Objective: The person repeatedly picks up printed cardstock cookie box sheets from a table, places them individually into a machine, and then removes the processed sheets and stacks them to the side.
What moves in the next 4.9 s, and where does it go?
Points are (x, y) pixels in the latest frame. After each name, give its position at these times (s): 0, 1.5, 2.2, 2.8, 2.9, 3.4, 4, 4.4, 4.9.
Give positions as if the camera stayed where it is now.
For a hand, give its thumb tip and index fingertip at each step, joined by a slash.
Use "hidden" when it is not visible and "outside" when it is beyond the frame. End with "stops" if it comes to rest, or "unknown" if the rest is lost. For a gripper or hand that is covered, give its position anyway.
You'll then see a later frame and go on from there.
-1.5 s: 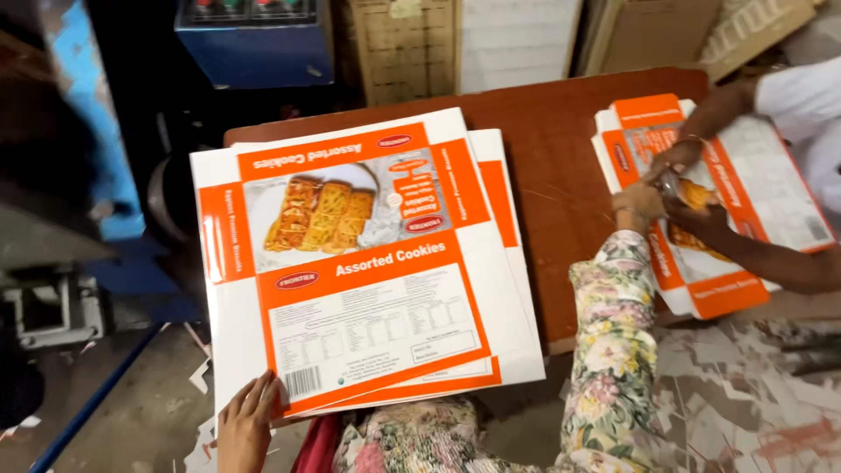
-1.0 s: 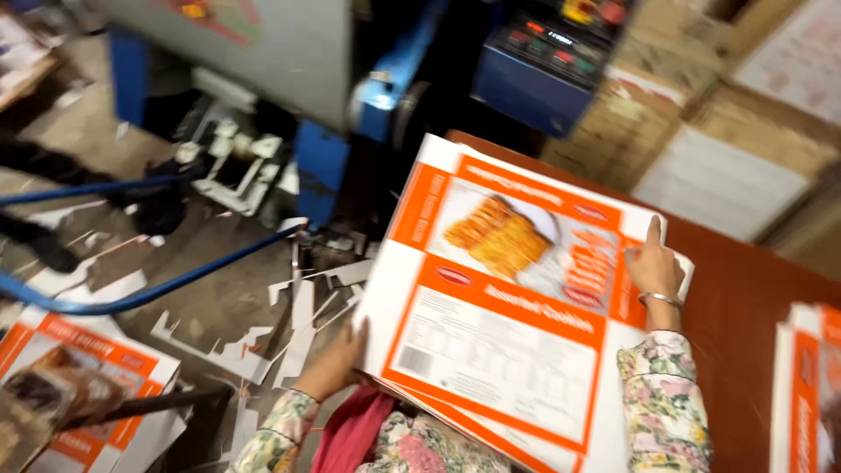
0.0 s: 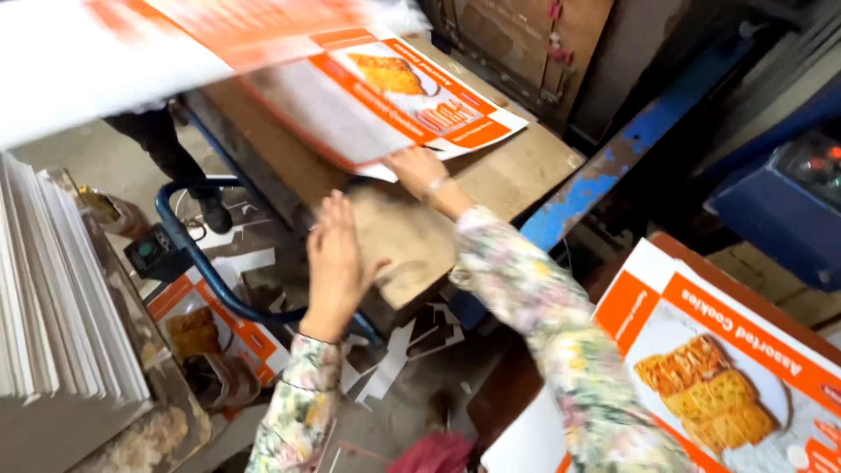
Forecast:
printed cookie box sheet: (374, 102) (711, 471) (661, 360) (661, 360) (661, 360) hidden hidden hidden hidden
printed cookie box sheet: (184, 39) (184, 39) (184, 39) (711, 417) outside (720, 468) (681, 456) (643, 416) (643, 416)
printed cookie box sheet: hidden hidden hidden (343, 125) (343, 125) hidden hidden hidden (317, 64)
left hand: (385, 264)/(344, 203) (462, 439)/(471, 394) (431, 314)/(411, 262) (390, 376)/(411, 352) (479, 436)/(496, 420) outside/(526, 415) (446, 428)/(455, 384) (460, 338)/(473, 312) (371, 269)/(343, 227)
right hand: (403, 170)/(396, 168) outside (473, 107)/(478, 70) outside outside outside outside (699, 238)/(683, 222) (361, 148)/(354, 142)

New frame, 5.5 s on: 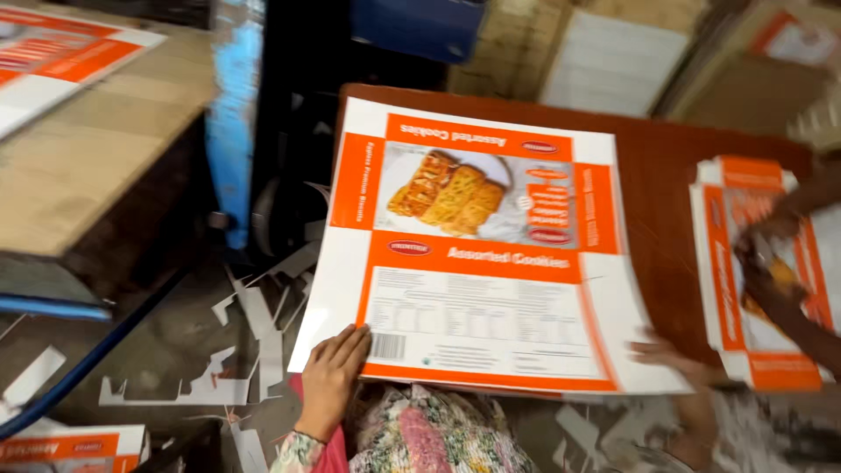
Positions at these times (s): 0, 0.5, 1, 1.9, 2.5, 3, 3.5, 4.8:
printed cookie box sheet: (473, 250) (496, 255) (444, 262) (304, 223) hidden hidden hidden hidden
printed cookie box sheet: (53, 59) hidden hidden outside (445, 261) (453, 260) (435, 252) (449, 377)
printed cookie box sheet: hidden hidden hidden hidden (37, 69) hidden hidden (368, 221)
left hand: (354, 357)/(362, 333) (333, 389)/(325, 320) (322, 378)/(314, 321) outside (341, 372)/(352, 343) (309, 388)/(296, 332) (313, 371)/(291, 327) (276, 352)/(281, 324)
right hand: (658, 364)/(638, 359) (596, 183)/(617, 153) (551, 169)/(569, 143) (33, 216)/(22, 218) (628, 380)/(609, 360) (592, 179)/(596, 153) (525, 151)/(541, 122) (634, 339)/(600, 297)

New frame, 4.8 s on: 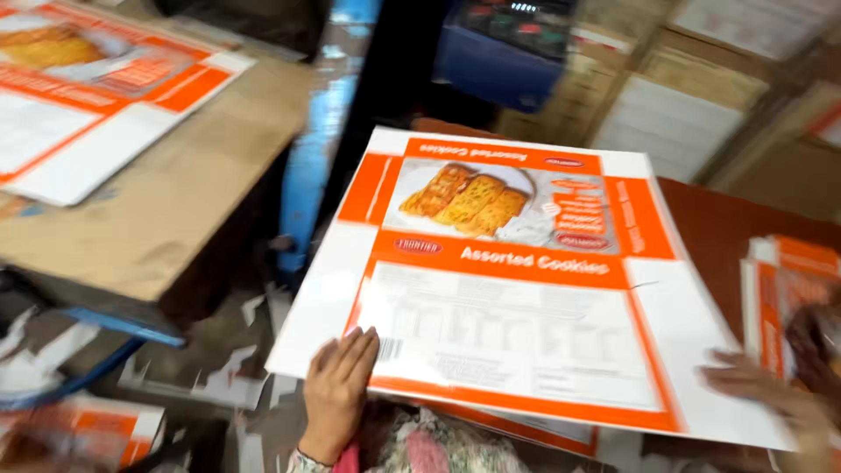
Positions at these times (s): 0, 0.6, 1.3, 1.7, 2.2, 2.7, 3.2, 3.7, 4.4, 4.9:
printed cookie box sheet: (506, 269) (574, 315) (480, 252) (480, 252) (480, 252) hidden hidden hidden hidden hidden
printed cookie box sheet: (85, 92) (85, 92) (85, 92) (85, 92) (119, 230) (538, 304) (543, 306) (506, 288) (405, 227) (405, 227)
printed cookie box sheet: hidden hidden hidden hidden outside outside hidden hidden outside (487, 293)
left hand: (359, 365)/(369, 339) (382, 404)/(372, 340) (331, 327)/(332, 296) (137, 134)/(23, 79) (103, 344)/(80, 305) (431, 409)/(448, 378) (358, 395)/(348, 354) (345, 377)/(344, 333) (116, 263)/(28, 226) (332, 383)/(343, 355)
right hand: (744, 438)/(709, 385) (673, 249)/(704, 219) (526, 171)/(526, 148) (202, 37)/outside (393, 208)/(349, 195) (671, 439)/(656, 423) (664, 215)/(675, 195) (592, 199)/(610, 170) (110, 137)/(96, 132) (766, 398)/(728, 375)

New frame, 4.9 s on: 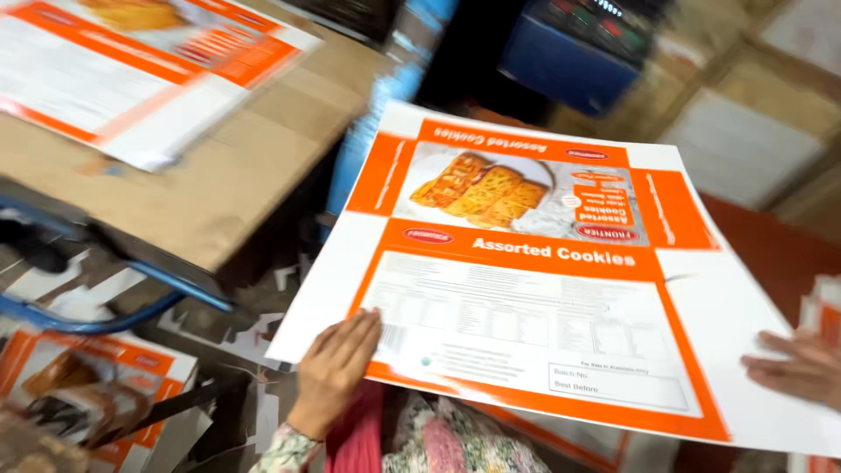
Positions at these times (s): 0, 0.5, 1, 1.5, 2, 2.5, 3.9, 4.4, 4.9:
printed cookie box sheet: (519, 263) (582, 300) (561, 297) (505, 252) (505, 252) (505, 252) hidden hidden hidden
printed cookie box sheet: (125, 59) hidden hidden hidden (80, 12) (529, 252) (526, 266) stops
printed cookie box sheet: hidden hidden hidden hidden hidden (101, 50) hidden outside (499, 244)
left hand: (355, 345)/(368, 320) (408, 393)/(412, 319) (374, 358)/(374, 310) (309, 184)/(300, 136) (173, 177)/(102, 129) (372, 334)/(385, 309) (299, 80)/(258, 4) (175, 118)/(106, 49) (366, 328)/(378, 300)
right hand: (792, 414)/(754, 387) (709, 333)/(727, 311) (694, 229)/(709, 216) (505, 69)/(504, 64) (189, 100)/(174, 93) unknown

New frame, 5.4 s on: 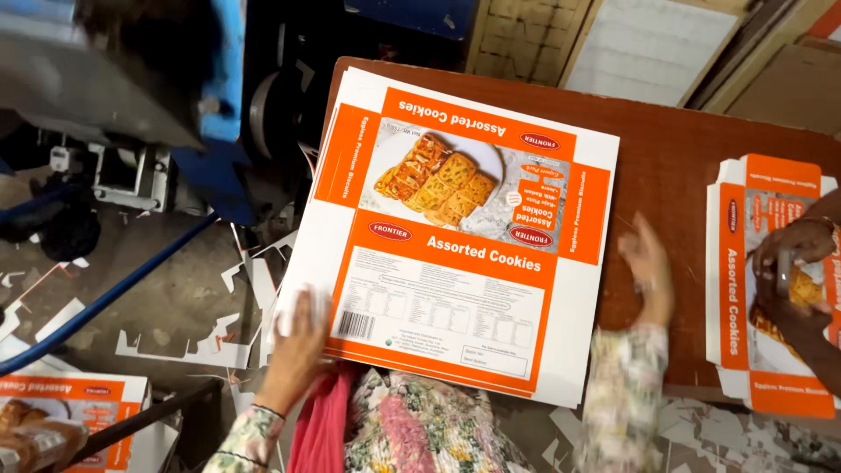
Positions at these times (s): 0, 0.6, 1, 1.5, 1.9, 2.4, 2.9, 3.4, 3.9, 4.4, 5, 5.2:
printed cookie box sheet: (449, 243) (404, 242) (296, 164) (296, 164) (296, 164) hidden hidden hidden hidden hidden hidden hidden
printed cookie box sheet: hidden hidden hidden outside (52, 141) (444, 230) (427, 235) (294, 156) (294, 156) (294, 156) hidden hidden
printed cookie box sheet: hidden hidden hidden hidden outside hidden hidden hidden outside (411, 201) (444, 246) (436, 242)
left hand: (334, 371)/(329, 295) (287, 324)/(287, 278) (174, 145)/(122, 86) (6, 154)/outside (212, 300)/(211, 261) (366, 372)/(376, 300) (286, 333)/(285, 280) (215, 226)/(194, 167) (37, 177)/outside (269, 323)/(243, 272) (300, 303)/(280, 279) (265, 290)/(252, 271)
right hand: (620, 238)/(640, 210) (570, 141)/(590, 123) outside (12, 98)/(15, 100) unknown

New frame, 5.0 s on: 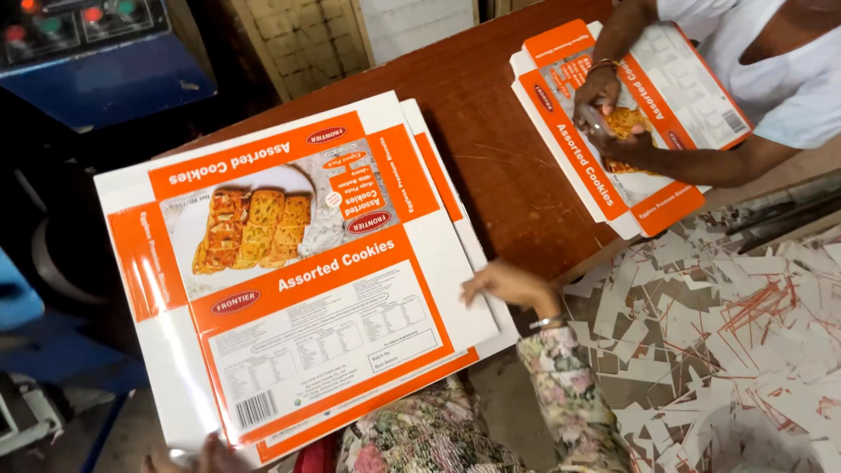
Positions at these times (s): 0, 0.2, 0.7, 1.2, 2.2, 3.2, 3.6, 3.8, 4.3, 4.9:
printed cookie box sheet: (302, 282) (296, 282) (270, 303) (146, 354) hidden hidden hidden hidden hidden hidden
printed cookie box sheet: hidden hidden hidden outside (293, 287) (233, 303) (233, 303) (233, 303) (233, 303) hidden
printed cookie box sheet: hidden hidden hidden hidden outside hidden hidden outside outside (280, 280)
left hand: (227, 416)/(187, 410) (182, 429)/(157, 421) (197, 444)/(175, 430) outside (257, 434)/(253, 401) outside outside outside outside (238, 469)/(198, 414)
right hand: (481, 293)/(467, 303) (450, 237)/(454, 208) (374, 226)/(375, 189) outside (482, 306)/(474, 306) (264, 156)/(262, 149) outside outside (85, 357)/(57, 360) (448, 221)/(438, 208)

